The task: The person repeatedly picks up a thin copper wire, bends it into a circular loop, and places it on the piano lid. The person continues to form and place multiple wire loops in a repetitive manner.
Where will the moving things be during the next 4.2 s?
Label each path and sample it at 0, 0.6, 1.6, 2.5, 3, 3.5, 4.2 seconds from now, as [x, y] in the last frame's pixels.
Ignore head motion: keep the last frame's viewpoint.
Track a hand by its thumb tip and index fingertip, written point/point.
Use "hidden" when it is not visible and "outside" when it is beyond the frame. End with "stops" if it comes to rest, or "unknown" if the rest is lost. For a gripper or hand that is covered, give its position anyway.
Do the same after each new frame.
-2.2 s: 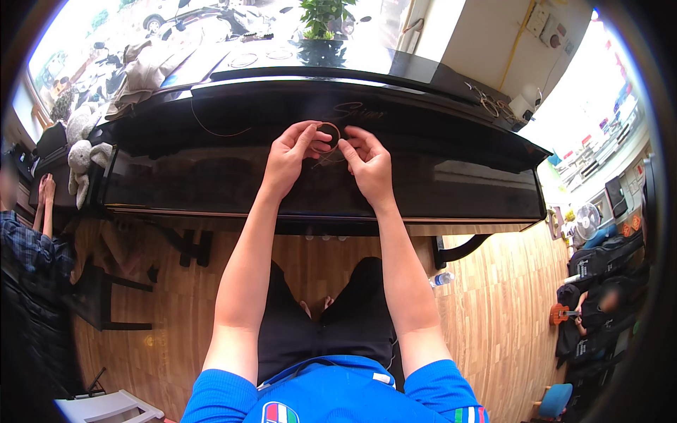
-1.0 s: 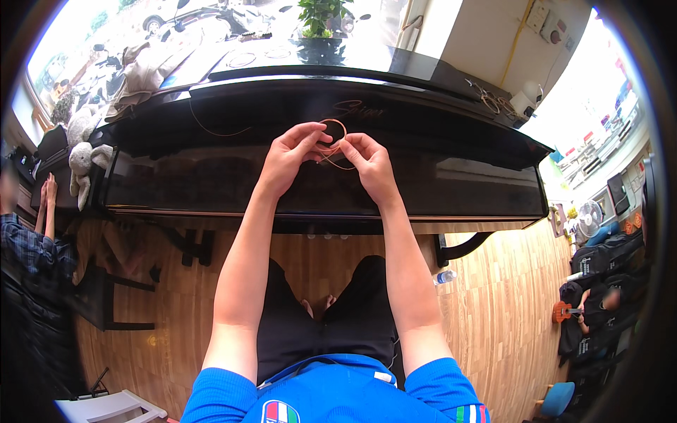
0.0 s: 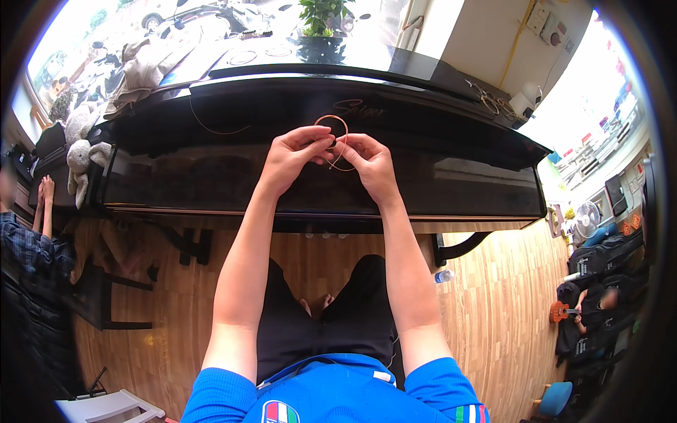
coiled copper wire: [332, 133] [334, 132] [333, 141] [323, 143] [347, 144] [345, 139] [337, 133]
left hand: [325, 142]/[330, 130] [328, 142]/[328, 128] [326, 136]/[322, 141] [310, 123]/[326, 128] [332, 148]/[334, 132] [335, 150]/[336, 144] [317, 132]/[323, 131]
right hand: [341, 146]/[339, 139] [343, 145]/[341, 143] [339, 148]/[338, 143] [336, 151]/[333, 141] [354, 137]/[353, 135] [351, 138]/[352, 137] [348, 136]/[348, 138]

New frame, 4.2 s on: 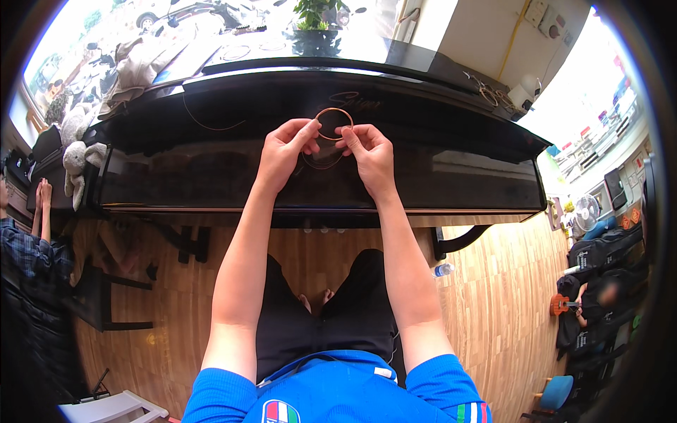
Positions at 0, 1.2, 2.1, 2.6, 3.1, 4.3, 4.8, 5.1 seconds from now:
coiled copper wire: [334, 126] [335, 126] [345, 136] [337, 135] [342, 140] [338, 129] [324, 130] [322, 139]
left hand: [314, 125]/[320, 124] [321, 130]/[317, 114] [304, 120]/[312, 115] [316, 123]/[315, 106] [310, 120]/[314, 113] [317, 126]/[322, 126] [296, 114]/[305, 115] [302, 116]/[308, 117]
right hand: [345, 129]/[345, 132] [351, 127]/[347, 134] [356, 125]/[353, 128] [354, 126]/[347, 129] [353, 127]/[346, 126] [370, 120]/[364, 121] [379, 119]/[373, 139] [382, 120]/[378, 121]

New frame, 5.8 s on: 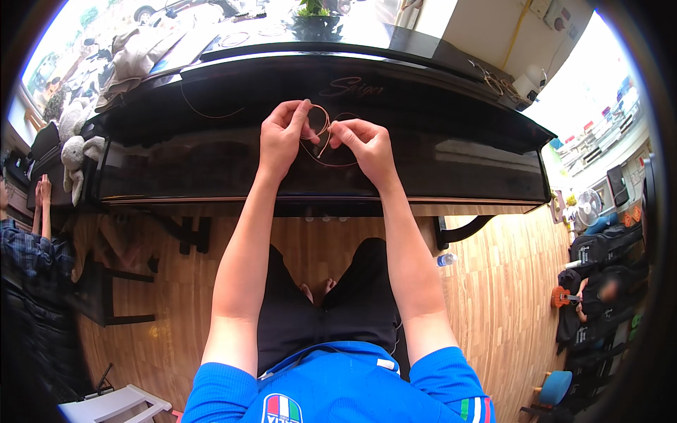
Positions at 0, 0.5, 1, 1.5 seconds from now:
coiled copper wire: [322, 127] [323, 129] [346, 110] [346, 114]
left hand: [309, 105]/[313, 107] [314, 109]/[319, 107] [324, 118]/[326, 111] [327, 122]/[329, 115]
right hand: [338, 125]/[332, 129] [335, 128]/[330, 126] [368, 109]/[362, 106] [359, 112]/[354, 113]

